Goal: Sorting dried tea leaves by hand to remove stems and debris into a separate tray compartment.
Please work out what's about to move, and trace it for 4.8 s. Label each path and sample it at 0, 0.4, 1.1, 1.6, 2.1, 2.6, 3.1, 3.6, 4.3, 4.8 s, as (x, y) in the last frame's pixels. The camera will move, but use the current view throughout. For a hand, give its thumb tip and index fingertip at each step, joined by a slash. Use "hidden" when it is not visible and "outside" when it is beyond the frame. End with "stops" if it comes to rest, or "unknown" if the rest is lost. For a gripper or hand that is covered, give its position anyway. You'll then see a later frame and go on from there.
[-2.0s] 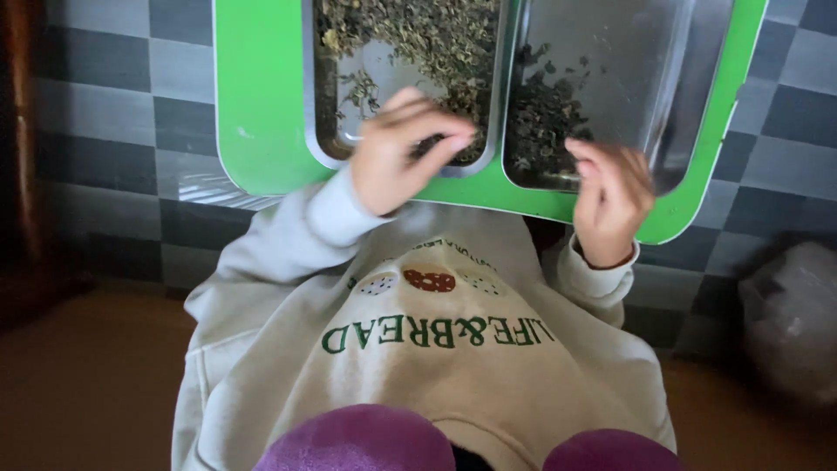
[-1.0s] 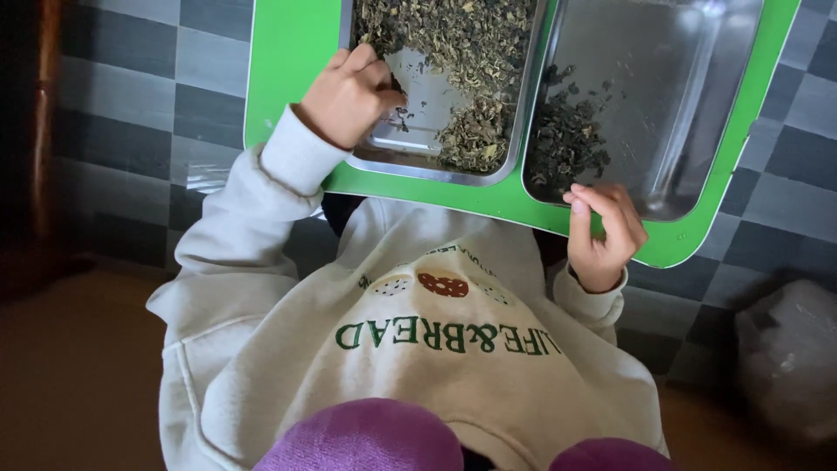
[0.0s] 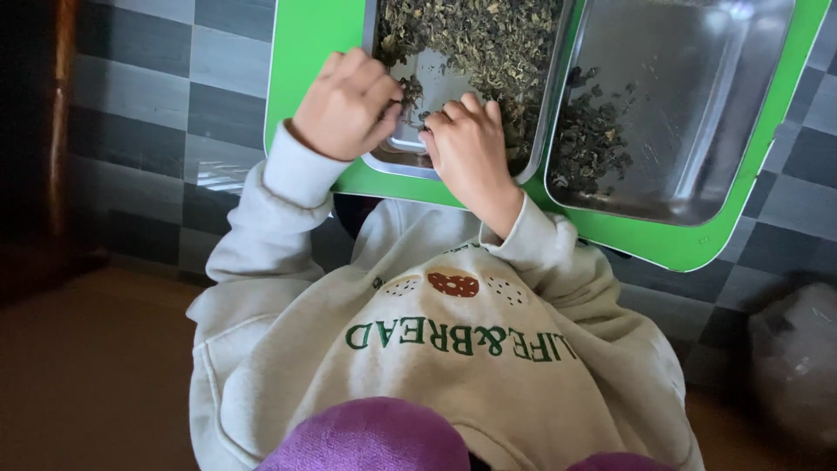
pinch of dark tea leaves: hidden hidden hidden (438, 109) (434, 113) (488, 126) (607, 152) hidden hidden hidden
left hand: (398, 99)/(389, 94) (337, 113)/(331, 122) (373, 136)/(360, 132) (374, 120)/(372, 118) (387, 105)/(385, 105) (395, 75)/(385, 78) (396, 69)/(388, 70) (401, 84)/(391, 86) (588, 163)/(590, 148) (355, 87)/(358, 76)
right hand: (422, 135)/(435, 128) (421, 130)/(416, 102) (435, 119)/(428, 98) (441, 110)/(441, 105) (432, 117)/(439, 108) (493, 127)/(496, 128) (612, 157)/(614, 157) (685, 177)/(683, 182) (620, 178)/(613, 177) (413, 189)/(427, 136)

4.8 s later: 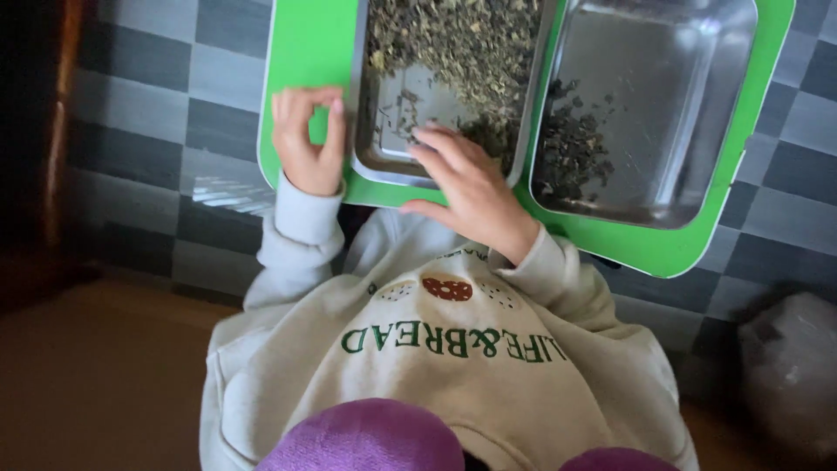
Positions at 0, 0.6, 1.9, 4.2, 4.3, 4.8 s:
scattered dried tea leaf bits: (404, 118) (423, 126) hidden hidden hidden hidden
left hand: (344, 104)/(347, 93) (342, 119)/(350, 105) (357, 124)/(363, 111) (419, 18)/(426, 4) (420, 90)/(430, 67) (418, 139)/(430, 119)
right hand: (401, 199)/(413, 149) (348, 188)/(366, 114) (389, 200)/(426, 132) (455, 187)/(450, 177) (461, 187)/(456, 177) (464, 185)/(458, 176)

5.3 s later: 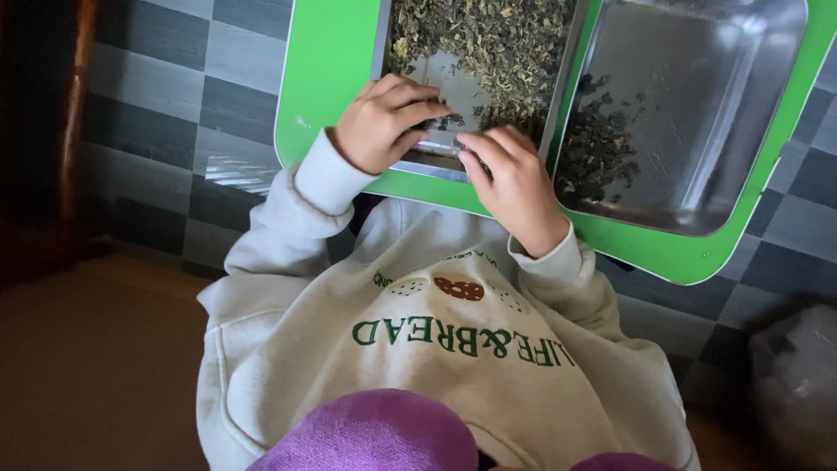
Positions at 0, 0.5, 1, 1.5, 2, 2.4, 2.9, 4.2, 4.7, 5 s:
small clump of dark tea leaves: (445, 120) (434, 111) (436, 109) (427, 102) (408, 110) hidden hidden hidden hidden hidden
left hand: (428, 131)/(446, 109) (428, 117)/(427, 97) (442, 115)/(432, 97) (431, 107)/(421, 101) (420, 104)/(417, 107) (585, 167)/(610, 143) (445, 105)/(453, 93) (406, 106)/(413, 114) (433, 133)/(425, 105) (432, 116)/(423, 113)
right hand: (461, 152)/(459, 138) (460, 143)/(467, 135) (462, 113)/(455, 87) (458, 113)/(455, 105) (547, 128)/(547, 121) (643, 138)/(649, 125) (617, 140)/(616, 131) (441, 130)/(454, 121) (631, 122)/(630, 120) (607, 132)/(607, 119)

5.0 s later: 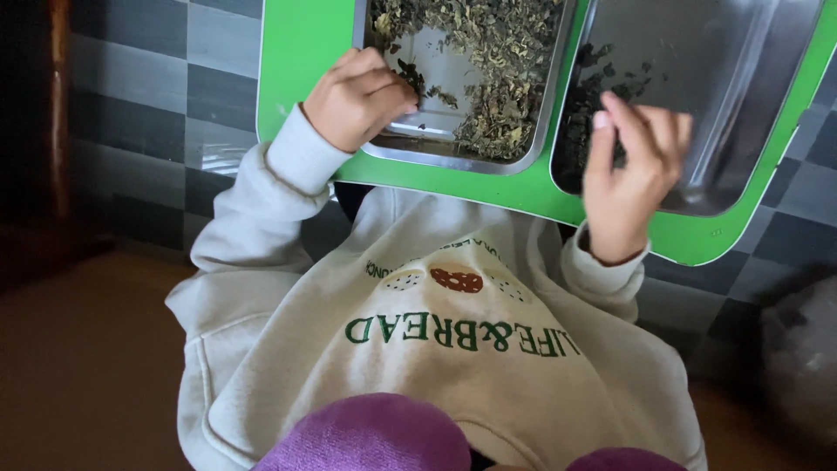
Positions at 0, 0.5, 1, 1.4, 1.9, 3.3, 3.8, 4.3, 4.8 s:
dark tea leaf fragment: hidden (440, 131) (555, 127) (602, 124) hidden hidden hidden hidden hidden
left hand: (421, 101)/(410, 98) (433, 140)/(421, 144) (414, 90)/(403, 106) (414, 89)/(412, 100) (397, 101)/(399, 103) (412, 118)/(402, 101) (437, 154)/(426, 132) (489, 211)/(479, 214) (392, 67)/(385, 59)
right hand: (605, 112)/(605, 98) (447, 135)/(441, 117) (573, 123)/(569, 118) (604, 126)/(601, 118) (631, 118)/(620, 104) (607, 134)/(607, 140) (616, 119)/(619, 122) (488, 215)/(483, 201) (611, 150)/(615, 142)

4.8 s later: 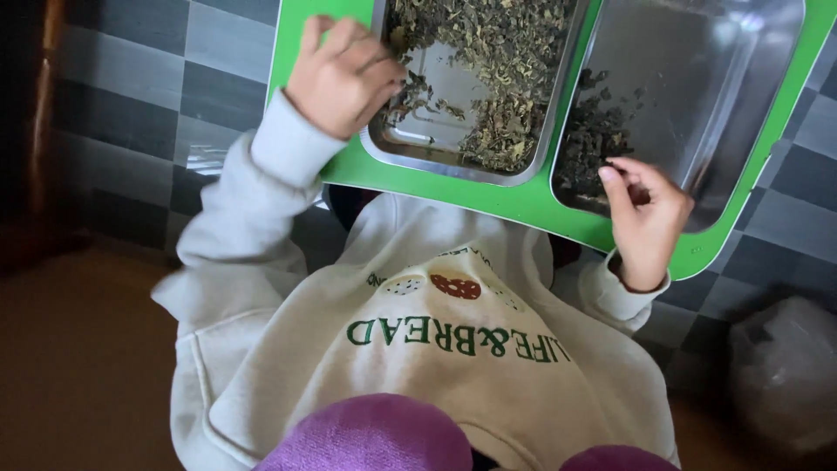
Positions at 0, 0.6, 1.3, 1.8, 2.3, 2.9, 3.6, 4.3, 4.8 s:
left hand: (406, 76)/(399, 69) (407, 74)/(414, 74) (408, 82)/(404, 67) (410, 77)/(407, 65) (408, 86)/(407, 70) (410, 57)/(401, 47) (418, 51)/(409, 49) (589, 120)/(614, 129) unknown
right hand: (607, 168)/(611, 161) (598, 163)/(601, 158) (428, 101)/(437, 89) (462, 88)/(446, 85) (446, 103)/(439, 100) (434, 104)/(433, 98) (554, 146)/(552, 126) (672, 182)/(661, 169) (664, 178)/(663, 170)

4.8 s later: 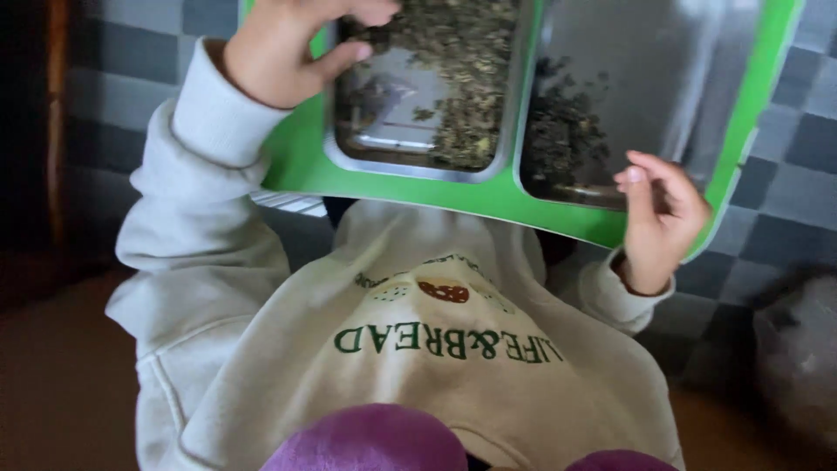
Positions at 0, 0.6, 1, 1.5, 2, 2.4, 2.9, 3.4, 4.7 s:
pinch of dark tea leaves: hidden hidden hidden hidden hidden (335, 82) (346, 95) hidden hidden
right hand: (635, 166)/(634, 157) (606, 162)/(612, 152) (600, 162)/(604, 150) (590, 164)/(593, 155) (535, 169)/(535, 159) (398, 122)/(379, 114) (394, 121)/(392, 122) (404, 125)/(408, 118) (605, 128)/(595, 131)

